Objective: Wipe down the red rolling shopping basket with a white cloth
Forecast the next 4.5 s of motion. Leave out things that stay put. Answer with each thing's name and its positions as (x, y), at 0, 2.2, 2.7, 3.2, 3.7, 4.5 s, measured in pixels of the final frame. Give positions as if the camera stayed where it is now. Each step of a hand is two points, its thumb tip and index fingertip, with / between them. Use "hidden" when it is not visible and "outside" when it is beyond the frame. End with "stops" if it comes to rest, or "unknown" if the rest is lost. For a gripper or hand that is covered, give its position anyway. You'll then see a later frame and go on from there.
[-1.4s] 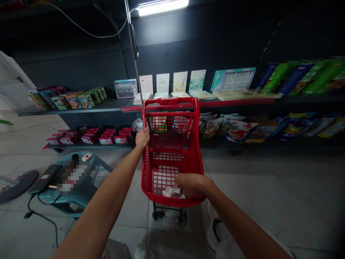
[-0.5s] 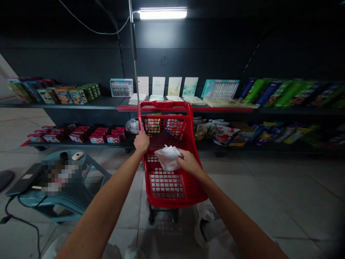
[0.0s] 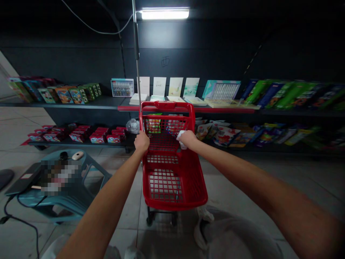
red rolling shopping basket: (169, 158) (172, 156) (172, 154) (170, 152) (168, 149) (164, 146)
white cloth: (182, 138) hidden (181, 158) (182, 133) (181, 132) (176, 166)
left hand: (144, 133)/(143, 134) (148, 132)/(146, 134) (149, 131)/(147, 133) (147, 130)/(145, 132) (160, 142)/(159, 139) (151, 145)/(149, 141)

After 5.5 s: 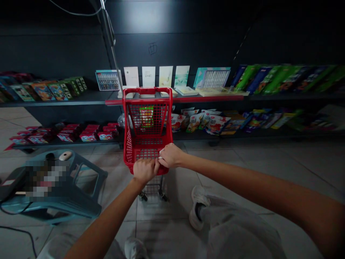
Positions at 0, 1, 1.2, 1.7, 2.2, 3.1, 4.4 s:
red rolling shopping basket: (148, 135) (146, 137) (148, 138) (155, 139) (158, 135) (168, 133) (169, 131)
white cloth: (161, 158) (156, 157) (161, 146) (176, 132) (173, 133) (174, 129) (143, 129)
left hand: (157, 161)/(154, 167) (141, 165)/(138, 173) (138, 167)/(134, 175) (123, 158)/(121, 164) (113, 149)/(114, 144) (138, 145)/(135, 140) (134, 144)/(130, 134)
right hand: (158, 159)/(164, 157) (155, 158)/(162, 157) (161, 141)/(167, 143) (174, 126)/(182, 128) (171, 126)/(178, 129) (171, 126)/(180, 129) (139, 130)/(145, 131)

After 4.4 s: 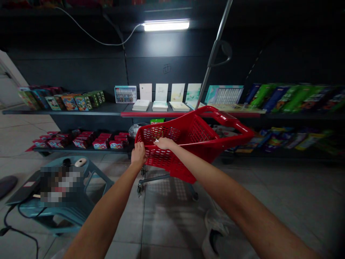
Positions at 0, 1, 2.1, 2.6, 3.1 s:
red rolling shopping basket: (183, 145) (189, 145) stops
white cloth: (157, 142) hidden (153, 141) (161, 143) (170, 145)
left hand: (147, 155)/(144, 145) (152, 155)/(150, 145) (154, 153)/(151, 145) (156, 154)/(151, 145) (157, 153)/(153, 145)

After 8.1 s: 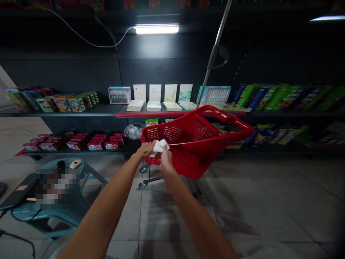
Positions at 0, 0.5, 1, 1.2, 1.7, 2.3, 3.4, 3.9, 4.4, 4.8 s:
red rolling shopping basket: (189, 144) (189, 143) (190, 143) (189, 143) (187, 143) (184, 144) (171, 145) stops
white cloth: (160, 147) (145, 144) (154, 144) (165, 144) (205, 140) (225, 138) (195, 129) (189, 119) (193, 125) (197, 131)
right hand: (165, 144)/(158, 145) (145, 139)/(148, 142) (156, 146)/(154, 142) (169, 148)/(165, 141) (213, 143)/(203, 137) (229, 141)/(222, 132) (197, 131)/(195, 126) (190, 121)/(192, 119) unknown

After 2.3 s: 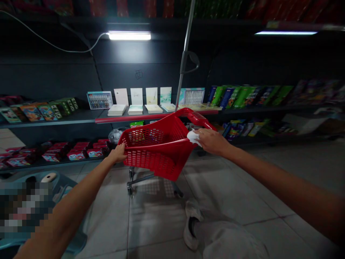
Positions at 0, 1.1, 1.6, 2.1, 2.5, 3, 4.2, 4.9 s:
red rolling shopping basket: (163, 145) (147, 148) (146, 148) (148, 148) (149, 147) (147, 145) (141, 147) (141, 147)
white cloth: (194, 137) (169, 131) (164, 122) (167, 127) (170, 133) (165, 126) (156, 125) (178, 131)
left hand: (127, 155)/(126, 147) (172, 145)/(165, 152) (175, 150)/(164, 154) (177, 147)/(167, 152) (165, 135)/(163, 148) (161, 140)/(158, 147) (156, 139)/(153, 145) (155, 141)/(152, 147)
right hand: (196, 140)/(191, 132) (171, 133)/(170, 128) (165, 124)/(167, 121) unknown

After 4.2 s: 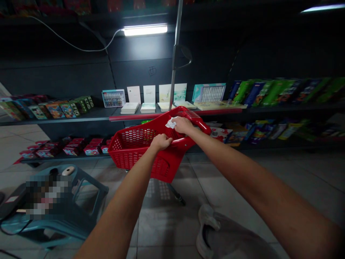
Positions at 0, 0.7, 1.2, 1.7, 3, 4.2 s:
red rolling shopping basket: (155, 146) (155, 146) (155, 146) (151, 146) (143, 150) (142, 159)
white cloth: (171, 124) (198, 131) (191, 116) hidden (201, 97) (177, 137)
left hand: (171, 139)/(167, 145) (170, 140)/(166, 147) (164, 144)/(158, 145) (157, 141)/(153, 146) (161, 176)/(158, 153) (97, 153)/(99, 150)
right hand: (176, 125)/(172, 123) (205, 129)/(198, 130) (200, 116)/(192, 112) unknown

